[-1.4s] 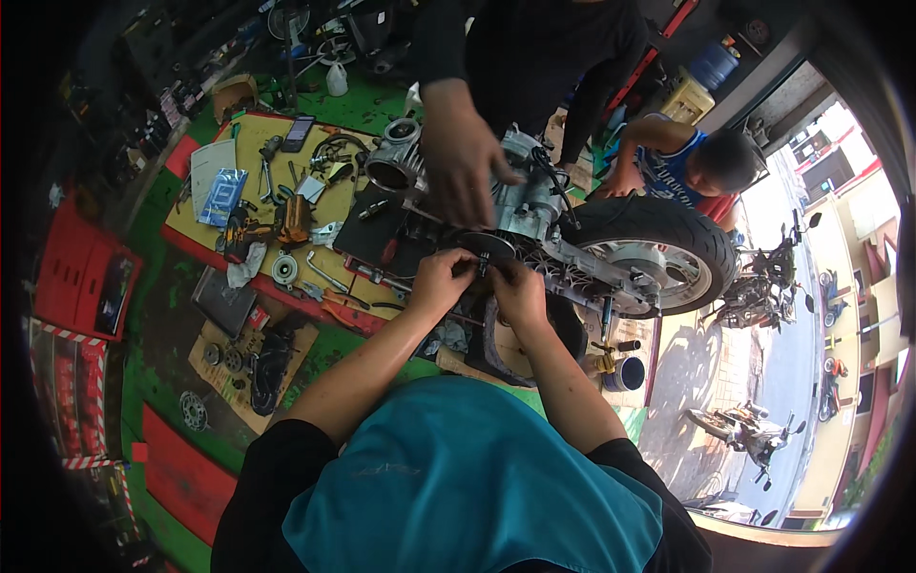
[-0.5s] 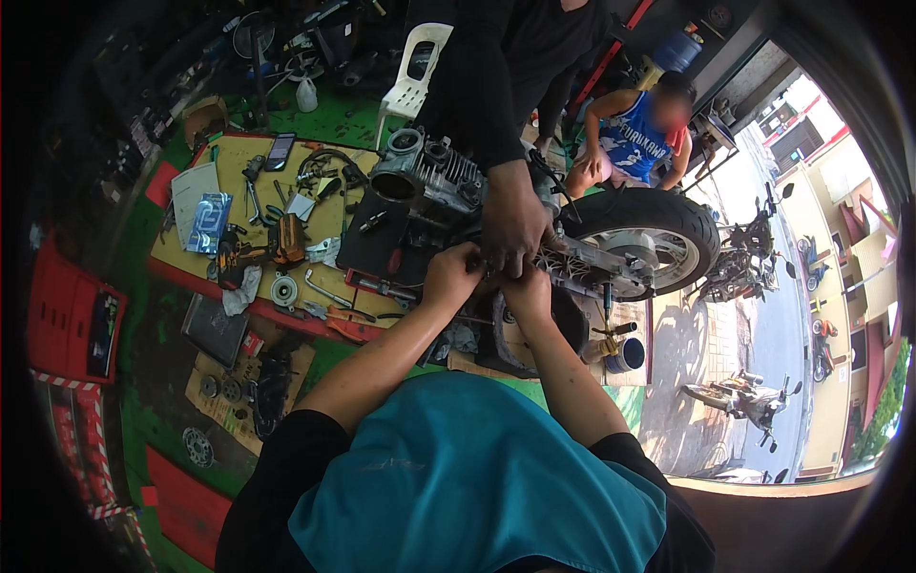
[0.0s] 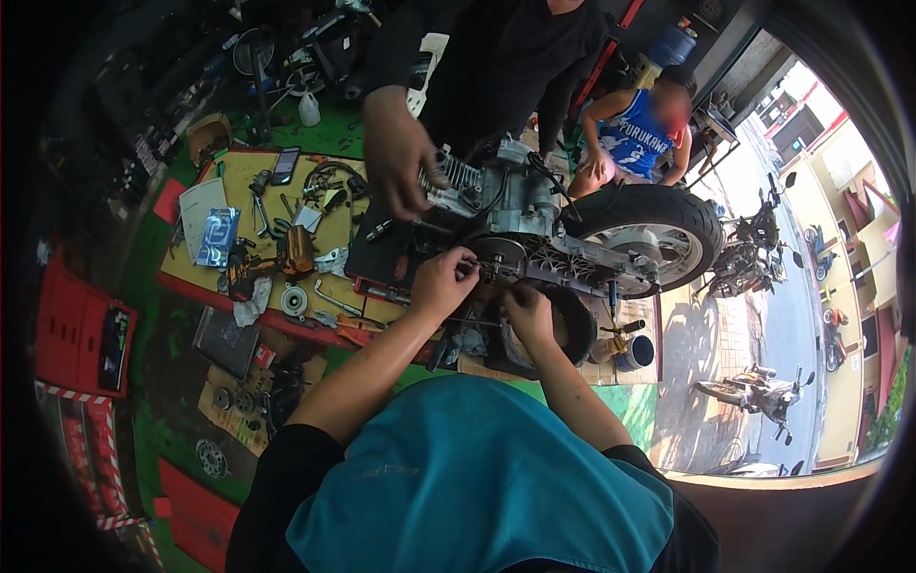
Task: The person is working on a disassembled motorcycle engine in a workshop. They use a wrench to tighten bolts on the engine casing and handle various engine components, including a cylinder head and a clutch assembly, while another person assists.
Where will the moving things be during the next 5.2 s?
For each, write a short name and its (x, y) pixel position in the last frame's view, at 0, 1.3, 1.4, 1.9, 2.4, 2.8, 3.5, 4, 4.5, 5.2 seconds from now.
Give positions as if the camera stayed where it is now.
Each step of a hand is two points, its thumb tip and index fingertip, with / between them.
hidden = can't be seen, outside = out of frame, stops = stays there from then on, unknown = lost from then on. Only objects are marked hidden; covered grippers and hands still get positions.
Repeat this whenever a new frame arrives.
left hand: (477, 269)/(473, 259) (284, 391)/(275, 379) (287, 390)/(279, 377) (300, 387)/(291, 375) (302, 397)/(293, 385) (296, 406)/(287, 394) (288, 416)/(279, 403) (289, 419)/(279, 407) (291, 422)/(281, 408) (303, 398)/(299, 395)
right hand: (509, 294)/(507, 289) (217, 388)/(211, 354) (149, 421)/(136, 396) (136, 467)/(128, 452) (240, 422)/(229, 403) (422, 344)/(427, 325) (478, 372)/(483, 365) (463, 369)/(467, 364) (463, 371)/(467, 364) (428, 354)/(431, 344)

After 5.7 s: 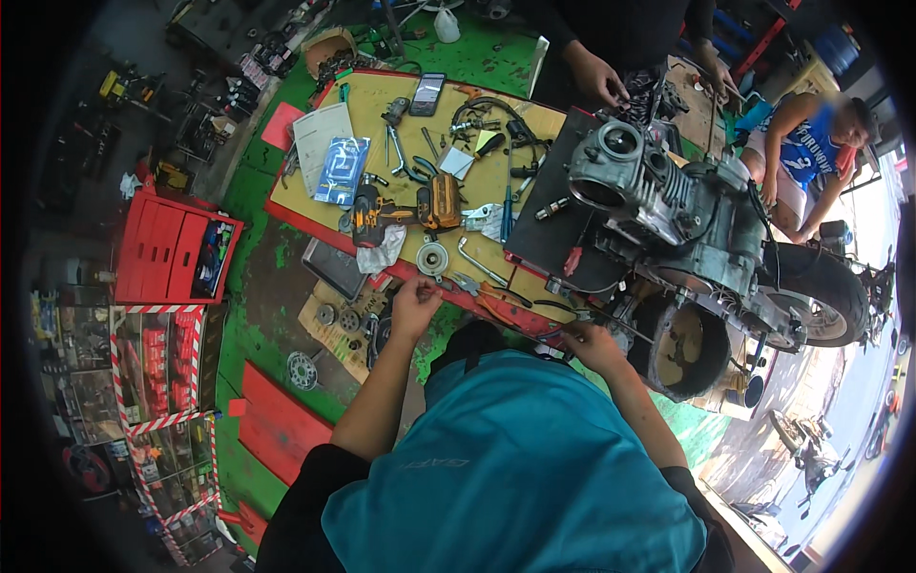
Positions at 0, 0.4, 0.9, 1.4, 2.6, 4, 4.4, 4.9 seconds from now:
L-shaped chrome socket wrench: (481, 265) (471, 258) (451, 239) (567, 231) (573, 216) (561, 204) (560, 198) (556, 194)
left hand: (440, 293)/(433, 286) (434, 258)/(431, 247) (426, 252)/(432, 239) (539, 234)/(550, 232) (561, 230)/(566, 241) (545, 200)/(520, 199) (546, 192)/(512, 189) (543, 186)/(504, 184)
right hand: (564, 337)/(565, 331) (472, 280)/(473, 265) (456, 266)/(460, 250) (583, 227)/(574, 233) (586, 214)/(588, 229) (585, 199)/(568, 216) (584, 190)/(559, 208) (585, 186)/(554, 204)

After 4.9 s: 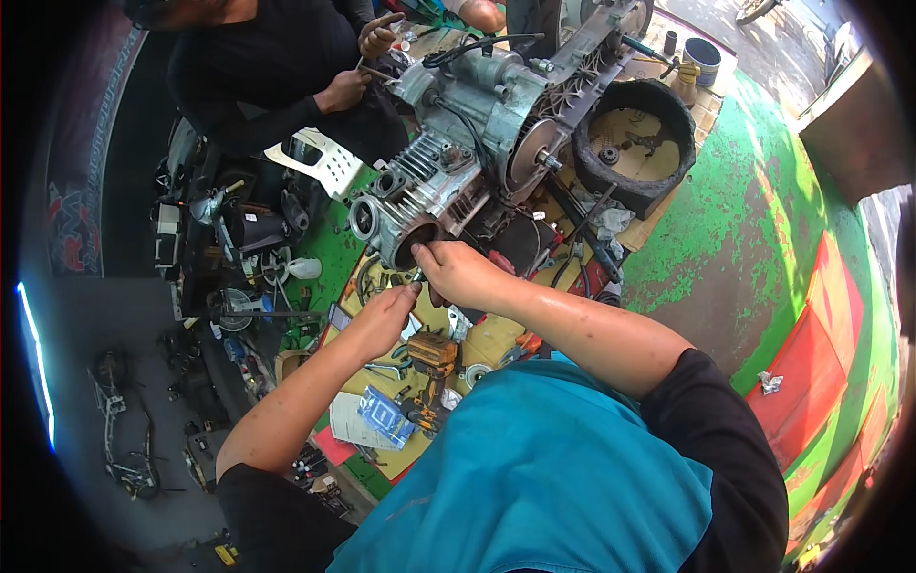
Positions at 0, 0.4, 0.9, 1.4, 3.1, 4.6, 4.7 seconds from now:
L-shaped chrome socket wrench: (419, 276) (418, 277) (427, 285) (440, 283) (481, 294) (639, 270) (643, 268)
left hand: (412, 285)/(408, 314) (413, 288)/(406, 315) (432, 301)/(425, 293) (502, 359)/(497, 354) (467, 356)/(459, 348) (555, 323)/(552, 310) (567, 317)/(564, 301)
right hand: (414, 249)/(432, 278) (415, 248)/(428, 283) (423, 248)/(443, 267) (439, 229)/(456, 251) (480, 242)/(494, 264) (656, 244)/(666, 257) (662, 242)/(671, 255)

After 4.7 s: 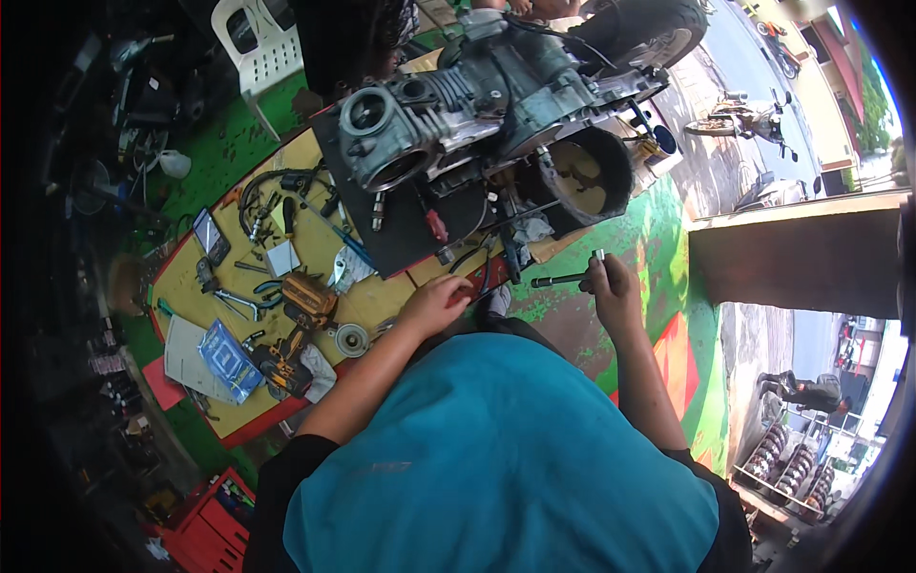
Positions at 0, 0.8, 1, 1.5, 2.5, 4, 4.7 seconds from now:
L-shaped chrome socket wrench: (565, 278) (638, 266) (631, 243) (550, 228) (382, 226) (377, 222) (375, 230)
T-handle socket wrench: (518, 216) (556, 208) (567, 238) (450, 342) (296, 301) (255, 303) (246, 289)
left hand: (466, 300)/(466, 285) (532, 249)/(528, 240) (502, 264)/(495, 254) (397, 356)/(392, 325) (278, 321)/(273, 295) (229, 326)/(229, 312) (211, 332)/(208, 317)
right hand: (593, 262)/(592, 276) (658, 252)/(655, 262) (647, 234)/(647, 238) (612, 174)/(579, 184) (415, 175)/(395, 189) (415, 165)/(390, 179) (405, 171)/(397, 189)

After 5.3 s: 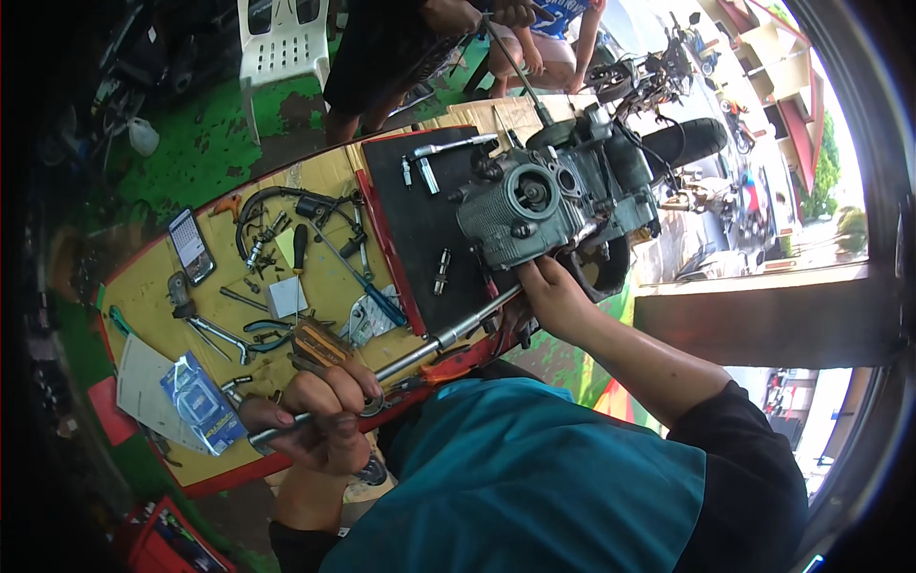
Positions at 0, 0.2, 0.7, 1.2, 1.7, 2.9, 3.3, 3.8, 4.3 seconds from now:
L-shaped chrome socket wrench: (479, 315) (483, 315) (476, 308) (446, 300) (458, 296) (469, 282) (473, 282) (449, 285) (447, 288)
T-handle socket wrench: (375, 378) (374, 376) (383, 376) (353, 364) (265, 359) (320, 360) (313, 359) (331, 363) (335, 368)
left hand: (356, 421)/(294, 413) (356, 419)/(292, 413) (352, 418)/(290, 414) (288, 402)/(263, 378) (222, 410)/(217, 372) (324, 372)/(298, 421) (320, 365)/(284, 422) (345, 368)/(298, 430) (355, 373)/(302, 437)
right hand: (516, 255)/(508, 283) (517, 259)/(513, 288) (510, 263)/(509, 295) (496, 252)/(485, 285) (497, 255)/(460, 274) (485, 270)/(464, 255) (481, 274)/(468, 265) (450, 278)/(449, 255) (433, 293)/(449, 266)

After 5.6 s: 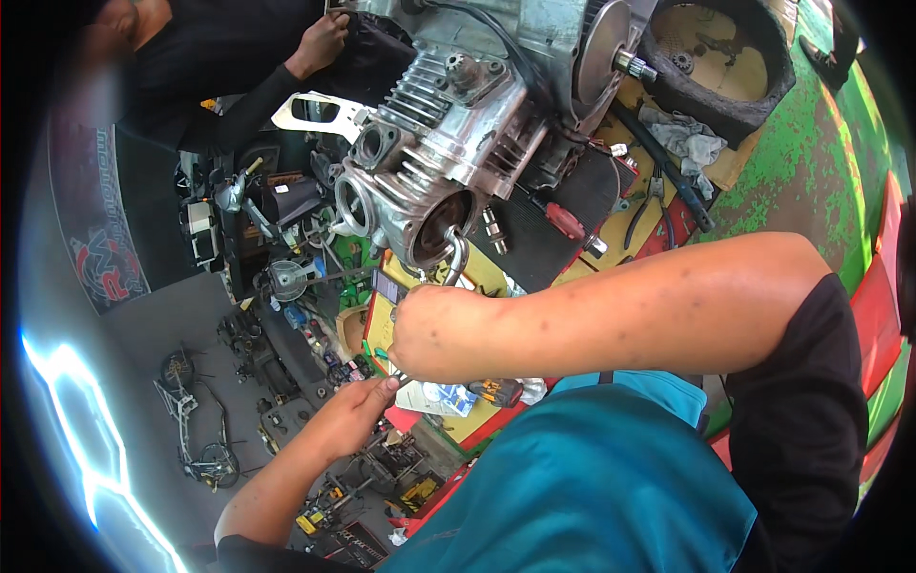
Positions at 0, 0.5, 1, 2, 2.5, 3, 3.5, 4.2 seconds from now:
L-shaped chrome socket wrench: (455, 266) (456, 272) (458, 275) (462, 286) (457, 290) (455, 290) (475, 266) (485, 240)
T-handle socket wrench: (396, 380) (396, 379) (394, 385) (385, 398) (376, 401) (375, 403) (403, 378) (386, 388)
left hand: (394, 379)/(387, 411) (396, 380)/(387, 413) (394, 385)/(387, 417) (387, 396)/(377, 424) (380, 403)/(373, 427) (377, 404)/(362, 436) (405, 389)/(394, 398) (320, 415)/(396, 360)
right hand: (443, 360)/(440, 349) (430, 358)/(428, 350) (441, 364)/(433, 356) (430, 373)/(421, 369) (426, 380)/(417, 374) (423, 383)/(416, 375) (445, 357)/(442, 351) (439, 345)/(449, 322)

